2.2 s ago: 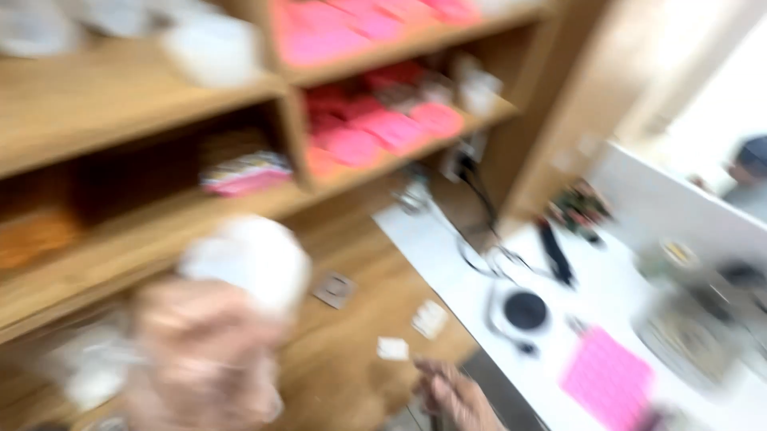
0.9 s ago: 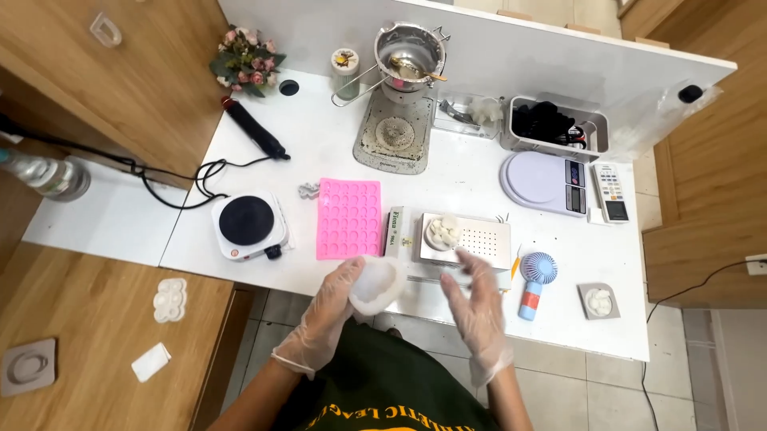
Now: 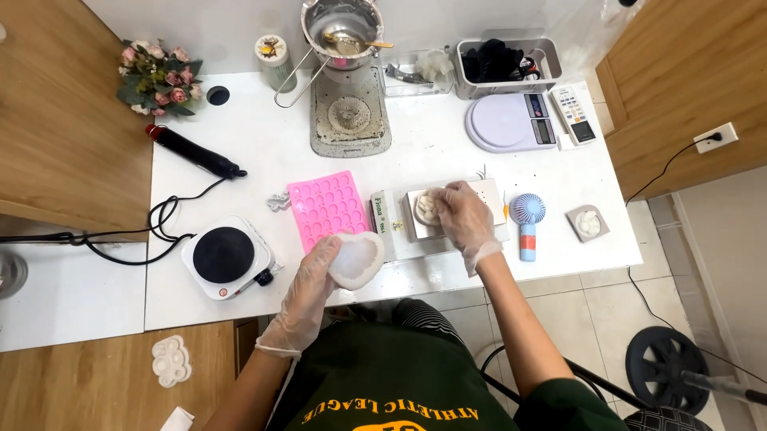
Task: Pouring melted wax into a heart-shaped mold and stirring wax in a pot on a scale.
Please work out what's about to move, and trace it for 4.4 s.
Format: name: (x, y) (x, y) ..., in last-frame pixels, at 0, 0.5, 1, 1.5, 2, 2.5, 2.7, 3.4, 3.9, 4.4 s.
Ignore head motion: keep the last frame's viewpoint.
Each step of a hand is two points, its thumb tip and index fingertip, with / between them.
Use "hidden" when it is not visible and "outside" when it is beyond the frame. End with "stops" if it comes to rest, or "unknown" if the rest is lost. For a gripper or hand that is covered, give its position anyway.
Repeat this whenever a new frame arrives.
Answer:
translucent heart-shaped silicone mold: (356, 260) (399, 239) (433, 216) (449, 212) (423, 213) (430, 213) (446, 208) (566, 200) (480, 209) (374, 237)
small white wax piece: hidden hidden (424, 216) (433, 220) (495, 190) (481, 196) stops
left hand: (332, 236)/(353, 236) (371, 220)/(389, 218) (408, 204)/(415, 197) (430, 199)/(430, 190) (395, 202)/(406, 201) (402, 201)/(404, 195) (420, 199)/(418, 189) (437, 210)/(427, 197) (453, 208)/(443, 192) (304, 244)/(317, 230)
right hand: (433, 202)/(433, 194) (438, 197)/(435, 189) (440, 217)/(437, 202) (446, 228)/(443, 211) (485, 190)/(490, 179) (479, 195)/(482, 172) (480, 193)/(486, 164) (583, 205)/(569, 192) (502, 203)/(487, 193) (394, 220)/(378, 212)

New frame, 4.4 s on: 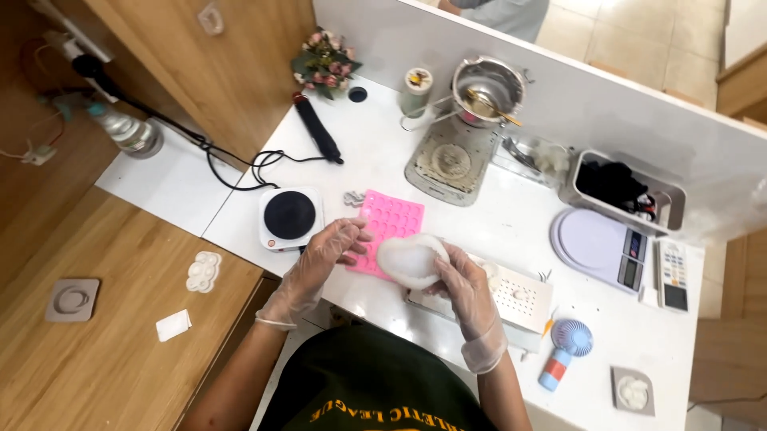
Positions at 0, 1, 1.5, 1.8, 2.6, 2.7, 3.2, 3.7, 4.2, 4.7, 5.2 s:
translucent heart-shaped silicone mold: (412, 261) (429, 258) (418, 261) (409, 266) (454, 274) (476, 278) (501, 270) (492, 271) stops
small round dish of white wax pieces: (485, 274) (485, 274) (485, 274) (485, 274) (536, 287) (570, 306) (600, 384) (591, 376) stops
steel melting pot with wire handle: (488, 90) (488, 90) (488, 90) (488, 90) (488, 90) (488, 90) (488, 90) (488, 90) (493, 80) (507, 162) (498, 215)
long gold spoon: (495, 109) (495, 109) (495, 109) (495, 109) (495, 109) (495, 109) (495, 109) (495, 109) (495, 109) (515, 183) (512, 244)
left hand: (355, 229)/(371, 227) (415, 238)/(424, 232) (415, 249)/(420, 239) (406, 256)/(407, 247) (455, 264)/(457, 253) (479, 266)/(481, 257) (515, 269)/(507, 245) (464, 99)/(447, 69) (469, 88)/(459, 124) (468, 175)/(453, 221) (453, 235)/(435, 278)
right hand: (438, 259)/(429, 245) (450, 306)/(502, 278) (516, 295)/(516, 291) (509, 278)/(512, 270) (520, 300)/(551, 268) (551, 317)/(586, 289) (582, 381)/(618, 375) (586, 369)/(629, 368) (613, 338)/(620, 338) (549, 261)/(567, 245) (558, 275)/(561, 267)

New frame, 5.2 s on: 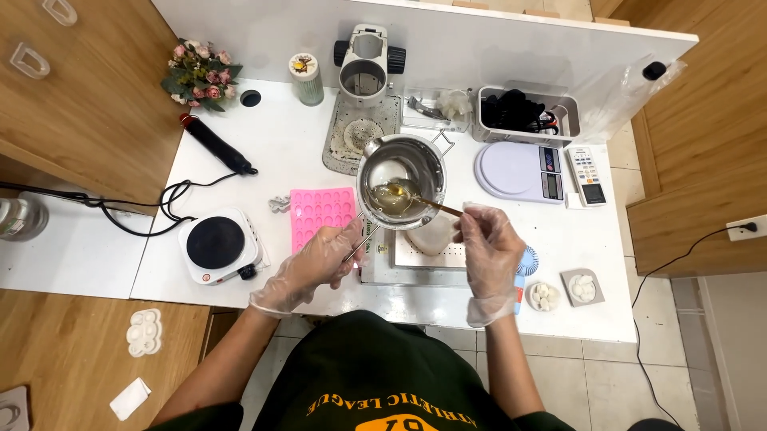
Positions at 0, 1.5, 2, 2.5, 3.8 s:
steel melting pot with wire handle: (401, 181) (430, 196) (434, 195) (437, 197) (425, 201)
long gold spoon: (428, 202) (475, 209) (480, 210) (487, 215) (480, 212)
left hand: (357, 217)/(358, 263) (386, 227)/(366, 231) (388, 232)/(365, 229) (390, 237)/(365, 235) (384, 227)/(354, 250)
right hand: (465, 218)/(466, 210) (502, 234)/(502, 223) (506, 236)/(507, 224) (512, 236)/(514, 227) (516, 244)/(519, 236)

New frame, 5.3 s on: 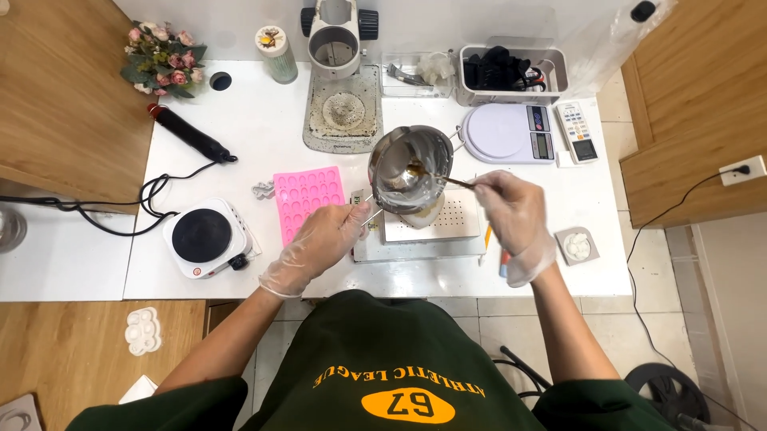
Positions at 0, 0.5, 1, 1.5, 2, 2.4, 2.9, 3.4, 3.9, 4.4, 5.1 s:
steel melting pot with wire handle: (410, 170) (392, 175) (390, 174) (386, 179) (320, 198) (290, 201) (300, 178) (296, 183) (298, 183) (291, 174) (198, 231)
long gold spoon: (445, 178) (410, 167) (396, 185) (391, 181) (337, 181) (304, 177) (316, 156) (309, 161) (310, 162) (306, 152) (221, 216)
left hand: (367, 205)/(356, 237) (355, 213)/(358, 250) (355, 215)/(366, 253) (351, 219)/(363, 258) (304, 254)/(330, 284) (284, 258)/(320, 284) (291, 235)/(323, 263) (290, 241)/(324, 267) (292, 241)/(327, 266) (281, 233)/(316, 263) (179, 300)/(225, 311)
right hand: (480, 187)/(473, 185) (434, 157)/(434, 147) (398, 187)/(386, 179) (410, 145)/(408, 143) (426, 63)/(428, 61) (430, 54)/(419, 52) (443, 63)/(436, 58) (406, 58)/(401, 55) (386, 62)/(396, 54) (391, 111)/(381, 103) (225, 174)/(220, 166)

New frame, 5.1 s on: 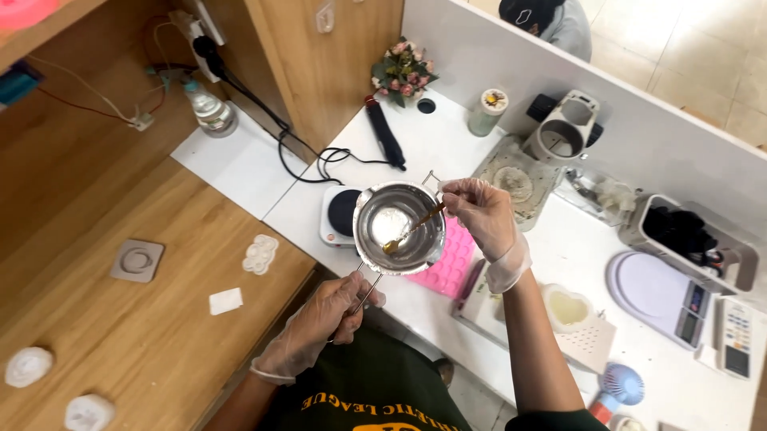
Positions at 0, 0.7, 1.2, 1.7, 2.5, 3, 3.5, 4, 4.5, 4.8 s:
steel melting pot with wire handle: (399, 227) (361, 209) (349, 199) (336, 195) (327, 193) (325, 193) (325, 193) (324, 194) (336, 204) (337, 204)
long gold spoon: (417, 225) (443, 237) (434, 251) (420, 241) (408, 236) (406, 236) (404, 235) (400, 235) (401, 230) (394, 230)
left hand: (355, 271)/(373, 302) (321, 255)/(325, 284) (312, 246)/(314, 278) (304, 243)/(305, 273) (296, 241)/(296, 270) (295, 240)/(295, 271) (295, 241)/(296, 270) (296, 242)/(294, 270) (305, 252)/(302, 281) (304, 254)/(301, 280)
right hand: (448, 198)/(442, 188) (478, 253)/(467, 244) (482, 266)/(467, 260) (467, 254)/(453, 250) (451, 248)/(440, 244) (451, 247)/(439, 243) (448, 246)/(436, 243) (442, 245)/(431, 242) (444, 244)/(433, 240) (415, 241)/(418, 238)

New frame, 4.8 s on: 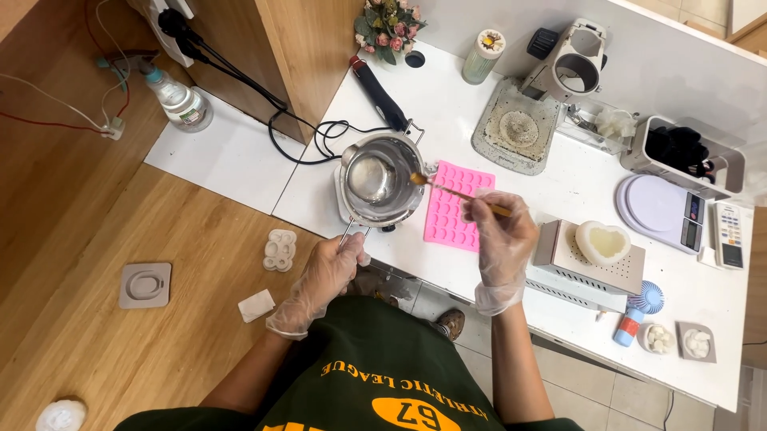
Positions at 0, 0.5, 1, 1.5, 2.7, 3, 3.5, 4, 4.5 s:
steel melting pot with wire handle: (382, 178) (393, 192) (392, 191) (385, 181) (385, 161) (386, 156) (388, 148) (390, 157) (389, 167)
long gold spoon: (459, 194) (418, 178) (400, 179) (403, 165) (413, 163) (407, 179) (417, 151) (413, 179) (396, 202)
left hand: (360, 237)/(359, 264) (347, 218)/(373, 250) (349, 212)/(353, 252) (352, 199)/(340, 239) (357, 194)/(351, 233) (363, 195)/(362, 228) (367, 197)/(364, 224) (371, 208)/(366, 231) (370, 221)/(367, 238)
right hand: (486, 201)/(485, 198) (445, 182)/(421, 161) (437, 183)/(430, 165) (440, 175)/(426, 156) (435, 181)/(442, 172) (434, 192)/(437, 193) (450, 169)/(438, 143) (439, 187)/(435, 185) (419, 211)/(409, 210)

